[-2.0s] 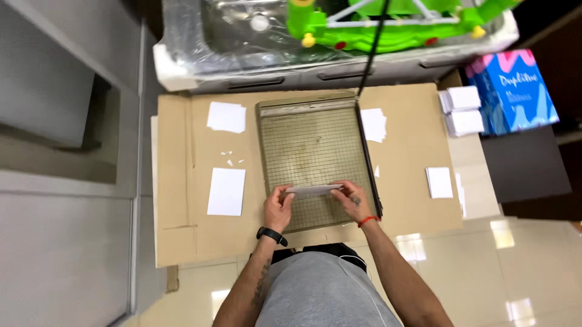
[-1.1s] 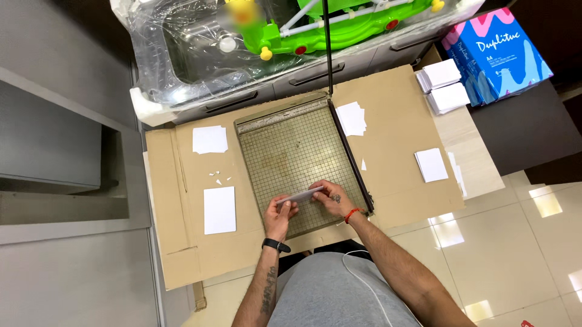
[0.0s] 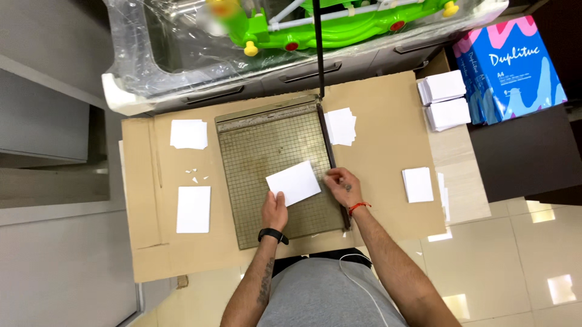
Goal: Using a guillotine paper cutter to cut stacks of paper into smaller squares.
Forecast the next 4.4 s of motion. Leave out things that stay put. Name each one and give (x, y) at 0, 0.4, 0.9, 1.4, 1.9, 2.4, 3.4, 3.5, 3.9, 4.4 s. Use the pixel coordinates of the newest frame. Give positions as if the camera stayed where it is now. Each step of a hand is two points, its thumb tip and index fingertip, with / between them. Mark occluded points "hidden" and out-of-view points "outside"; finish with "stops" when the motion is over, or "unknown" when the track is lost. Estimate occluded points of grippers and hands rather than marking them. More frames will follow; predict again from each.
small stack of white paper: (293, 183) (324, 163) (324, 125) (324, 124) (324, 125) (325, 124) (325, 122) (324, 120) (323, 122) (319, 123)
black paper cutter blade arm: (319, 41) (319, 41) (319, 41) (319, 41) (319, 41) (319, 41) (319, 41) (319, 41) (319, 41) (338, 40)
left hand: (281, 191)/(272, 191) (314, 168)/(309, 173) (315, 135)/(309, 121) (316, 135)/(310, 122) (317, 135)/(310, 121) (318, 134)/(310, 120) (318, 134)/(315, 118) stops
right hand: (323, 177)/(327, 171) (343, 166)/(343, 169) (345, 133)/(344, 136) (334, 137)/(337, 139) (333, 137)/(336, 139) (333, 137)/(335, 139) (358, 123)/(356, 124) (358, 98)/(358, 97) outside outside

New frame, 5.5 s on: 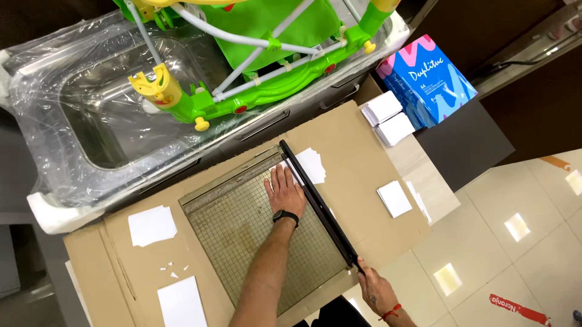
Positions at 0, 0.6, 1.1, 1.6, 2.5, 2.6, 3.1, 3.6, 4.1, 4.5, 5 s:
small stack of white paper: (303, 168) (297, 168) (293, 171) (290, 169) (310, 165) stops
black paper cutter blade arm: (322, 208) (342, 186) (265, 56) (253, 40) (271, 91) stops
left hand: (297, 182)/(287, 165) (295, 177)/(285, 161) (296, 181)/(283, 162) (284, 188)/(273, 170) (290, 186)/(280, 170) (291, 185)/(280, 170) (286, 181)/(276, 169) (255, 291)/(262, 298) outside outside outside
right hand: (358, 273)/(357, 253) (380, 230)/(399, 212) (263, 7)/outside (252, 8)/outside (323, 171)/(330, 172) (332, 176)/(338, 177) (359, 239)/(363, 242) (293, 256)/(296, 253) (208, 321)/(204, 313) (199, 323)/(190, 308) (198, 314)/(188, 301)

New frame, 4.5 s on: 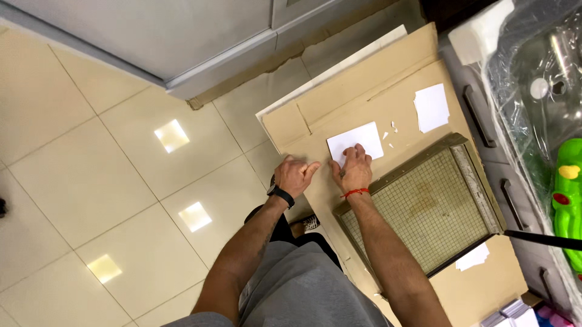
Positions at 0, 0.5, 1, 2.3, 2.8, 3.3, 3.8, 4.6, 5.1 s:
left hand: (319, 163)/(301, 178) (317, 162)/(302, 177) (316, 162)/(304, 176) (337, 149)/(338, 149) (335, 148)/(339, 148) (334, 148)/(339, 149) (337, 153)/(339, 149) stops
right hand: (332, 164)/(346, 156) (336, 161)/(349, 151) (339, 156)/(351, 143) (341, 156)/(352, 140) (340, 158)/(353, 140) (349, 157)/(354, 140) (342, 158)/(356, 140) stops

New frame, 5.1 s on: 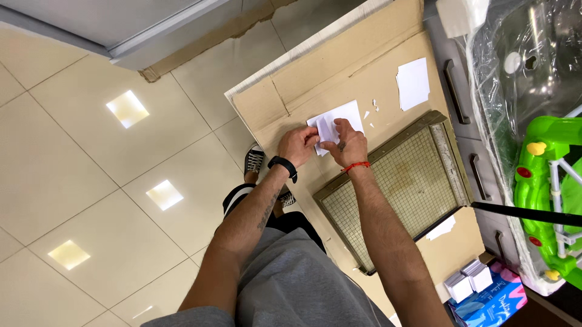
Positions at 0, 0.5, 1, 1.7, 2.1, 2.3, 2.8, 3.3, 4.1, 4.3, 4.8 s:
small stack of white paper: (336, 125) (335, 125) (336, 124) (334, 124) (329, 127) (327, 127) (330, 128) (376, 219) (381, 236) (387, 245) (401, 248)
left hand: (319, 137)/(319, 132) (318, 137)/(319, 132) (325, 138)/(319, 135) (314, 133)/(311, 129) (314, 133)/(312, 132) (317, 132)/(308, 131) (314, 129)/(315, 128) (365, 207)/(373, 207) (373, 229)/(379, 227) (378, 232)/(384, 233) (385, 246)/(380, 238)
right hand: (322, 145)/(336, 121) (323, 145)/(335, 121) (326, 144)/(335, 123) (324, 141)/(335, 122) (332, 125)/(333, 122) (335, 123)/(330, 123) (349, 138)/(363, 128) (385, 230)/(388, 225) (385, 247)/(388, 244) (393, 254)/(397, 250) (406, 259)/(404, 256)

